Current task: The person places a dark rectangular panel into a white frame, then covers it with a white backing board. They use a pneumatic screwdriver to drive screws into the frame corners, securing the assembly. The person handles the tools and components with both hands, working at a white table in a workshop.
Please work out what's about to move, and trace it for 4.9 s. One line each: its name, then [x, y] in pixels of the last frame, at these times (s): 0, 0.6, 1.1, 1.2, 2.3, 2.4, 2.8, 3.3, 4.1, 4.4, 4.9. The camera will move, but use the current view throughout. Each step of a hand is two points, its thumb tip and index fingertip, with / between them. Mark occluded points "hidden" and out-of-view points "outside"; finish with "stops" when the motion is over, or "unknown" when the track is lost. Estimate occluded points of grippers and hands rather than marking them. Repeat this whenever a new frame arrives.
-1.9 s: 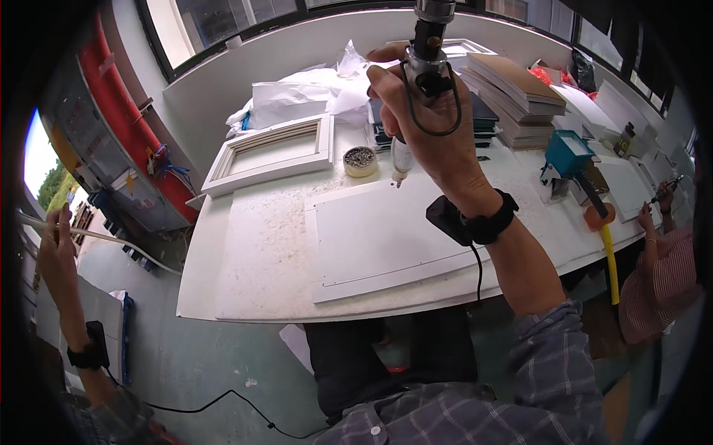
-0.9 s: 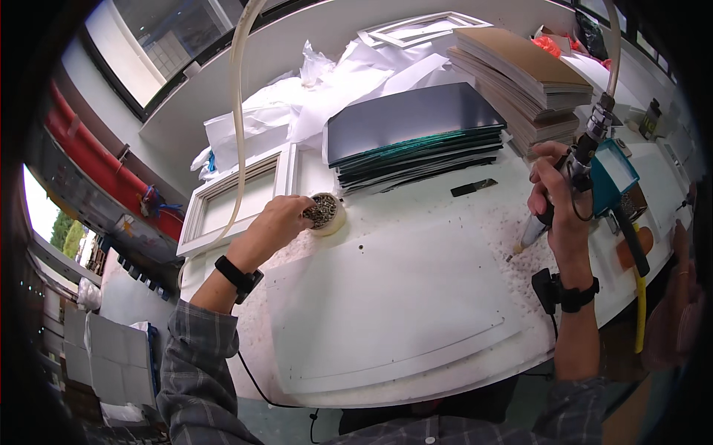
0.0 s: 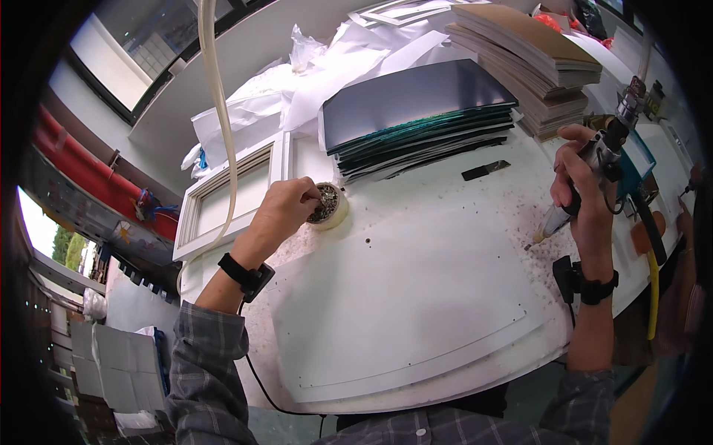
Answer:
silver pneumatic screwdriver: [590, 169] [593, 168] [603, 167] [617, 180] [630, 268] [631, 268] [634, 271] [637, 269] [610, 260] [587, 265] [619, 237]
handful of small screws: [319, 201] [369, 280] stops
small metal screw: hidden hidden hidden [361, 279] [466, 332] [466, 331] [466, 333] [515, 336] hidden hidden hidden
left hand: [316, 201]/[315, 197] [364, 283]/[363, 277] [355, 283]/[353, 278] [355, 285]/[352, 281] [462, 332]/[463, 334] [463, 332]/[463, 333] [462, 332]/[465, 334] [491, 330]/[492, 323] [492, 331]/[507, 303] [483, 346]/[500, 312] [522, 339]/[527, 304]
right hand: [572, 153]/[562, 131] [572, 155]/[561, 130] [581, 146]/[568, 118] [600, 152]/[581, 126] [639, 227]/[609, 190] [639, 225]/[609, 189] [642, 232]/[612, 195] [617, 243]/[589, 197] [555, 271]/[557, 264] [528, 286]/[541, 287] [639, 206]/[613, 210]

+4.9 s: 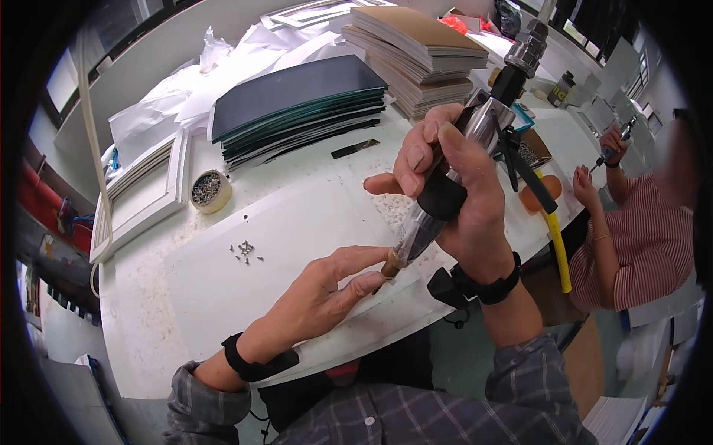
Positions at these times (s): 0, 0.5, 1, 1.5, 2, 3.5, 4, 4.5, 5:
silver pneumatic screwdriver: [459, 169] [448, 187] [445, 179] [430, 159] [400, 127] [392, 144] [356, 87] [343, 85] [336, 89]
small metal screw: hidden hidden hidden hidden [293, 258] [308, 252] [307, 189] [324, 169] [312, 155]
left hand: [385, 284]/[390, 255] [381, 283]/[370, 273] [234, 250]/[236, 232] [230, 257]/[226, 253] [284, 253]/[280, 251] [297, 250]/[294, 239] [312, 205]/[311, 193] [318, 191]/[321, 176] [314, 219]/[319, 186]
right hand: [453, 124]/[430, 137] [445, 154]/[418, 143] [464, 137]/[426, 93] [451, 113]/[414, 76] [420, 70]/[384, 41] [408, 87]/[379, 62] [341, 60]/[318, 50] [307, 79]/[305, 86] [295, 92]/[301, 100]

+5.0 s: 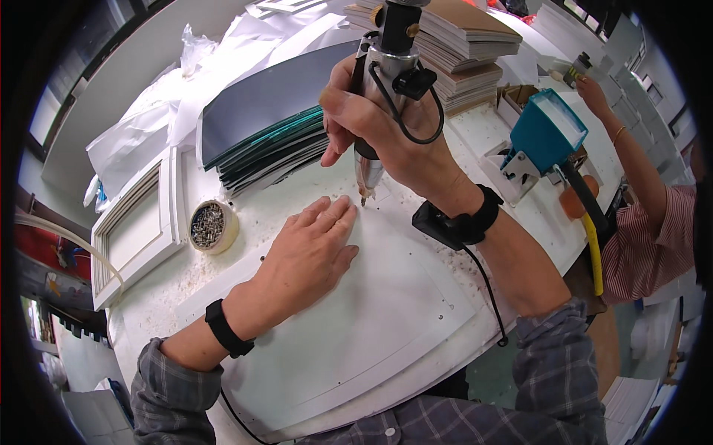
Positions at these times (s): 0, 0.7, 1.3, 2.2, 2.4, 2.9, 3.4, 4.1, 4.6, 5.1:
silver pneumatic screwdriver: [384, 95] [444, 103] [469, 222] outside outside outside outside outside outside outside
small metal screw: [363, 204] [350, 228] hidden hidden hidden hidden hidden hidden hidden hidden
small metal screw: hidden hidden hidden [286, 383] [286, 385] [285, 379] [237, 434] [275, 387] [257, 403] [271, 393]
left hand: [348, 252]/[349, 209] [267, 277]/[273, 249] [259, 309]/[257, 305] [247, 425]/[240, 412] [248, 426]/[242, 413] [250, 422]/[240, 413] [232, 422]/[228, 414] [232, 429]/[234, 417] [244, 424]/[235, 416] [259, 417]/[241, 407]
right hand: [322, 103]/[327, 111] [403, 55]/[367, 35] [474, 153]/[393, 83] [187, 442]/[129, 384] [173, 444]/[132, 377] [149, 442]/[121, 393] outside/[110, 423] outside/[111, 430] outside/[103, 402] outside/[134, 413]

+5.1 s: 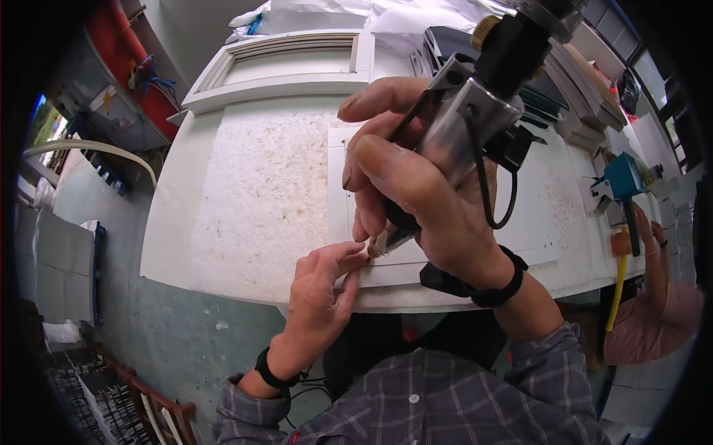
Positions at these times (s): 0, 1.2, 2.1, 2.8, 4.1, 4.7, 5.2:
silver pneumatic screwdriver: [446, 150] [435, 168] [604, 130] [588, 139] [428, 30] [387, 38] [383, 40]
small metal screw: hidden hidden hidden [414, 185] [362, 150] [359, 147] [357, 138]
left hand: [353, 274]/[358, 245] [351, 290]/[354, 254] [415, 179]/[421, 166] [421, 178]/[420, 174] [353, 150]/[353, 134] [340, 146]/[350, 132] [339, 173]/[351, 143]
right hand: [365, 147]/[346, 113] [347, 189]/[363, 167] [605, 97]/[579, 65] [601, 111]/[579, 81] outside [354, 17]/[350, 14] [342, 28]/[340, 31]

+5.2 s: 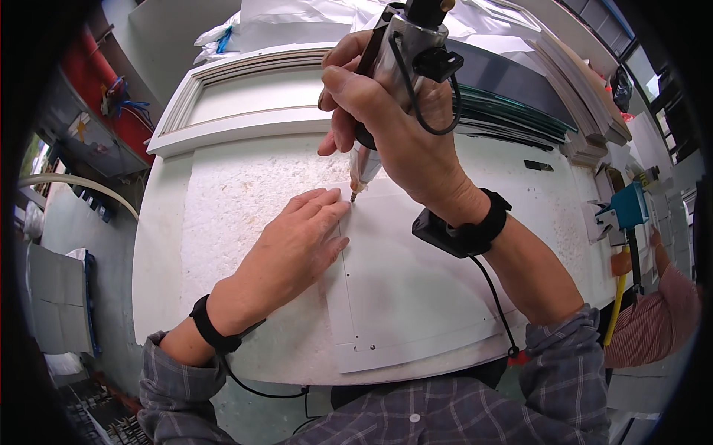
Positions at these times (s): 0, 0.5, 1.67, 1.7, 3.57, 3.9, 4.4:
silver pneumatic screwdriver: [390, 89] [381, 95] [609, 203] [608, 205] [527, 282] [489, 302] [444, 311]
small metal screw: hidden hidden hidden hidden [359, 318] [359, 334] [356, 337]
left hand: [333, 238]/[344, 202] [336, 251]/[347, 209] [425, 219]/[427, 210] [422, 219]/[425, 209] [351, 333]/[347, 314] [351, 333]/[349, 318] [345, 337]/[352, 319]
right hand: [328, 74]/[324, 70] [313, 105]/[328, 119] [619, 176]/[597, 138] [619, 178]/[597, 139] [531, 232]/[465, 158] [417, 303]/[369, 210] [335, 335]/[304, 263]

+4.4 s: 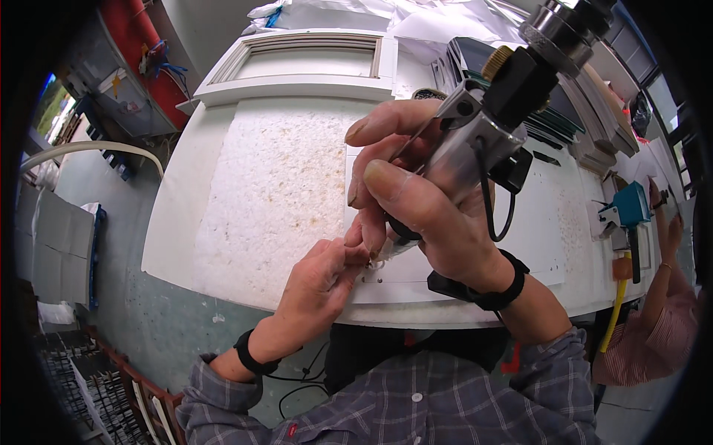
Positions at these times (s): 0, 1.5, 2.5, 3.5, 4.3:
silver pneumatic screwdriver: [451, 167] [597, 166] [553, 153] [428, 105] [397, 109]
small metal screw: hidden hidden [386, 237] [372, 206] [369, 207]
left hand: [354, 273]/[364, 254] [455, 195]/[453, 189] [379, 237]/[374, 227] [349, 223]/[358, 204] [336, 216]/[347, 186]
right hand: [368, 169]/[352, 126] [604, 134]/[584, 102] [566, 112]/[531, 67] [365, 90]/[354, 66] [331, 129]/[337, 129]

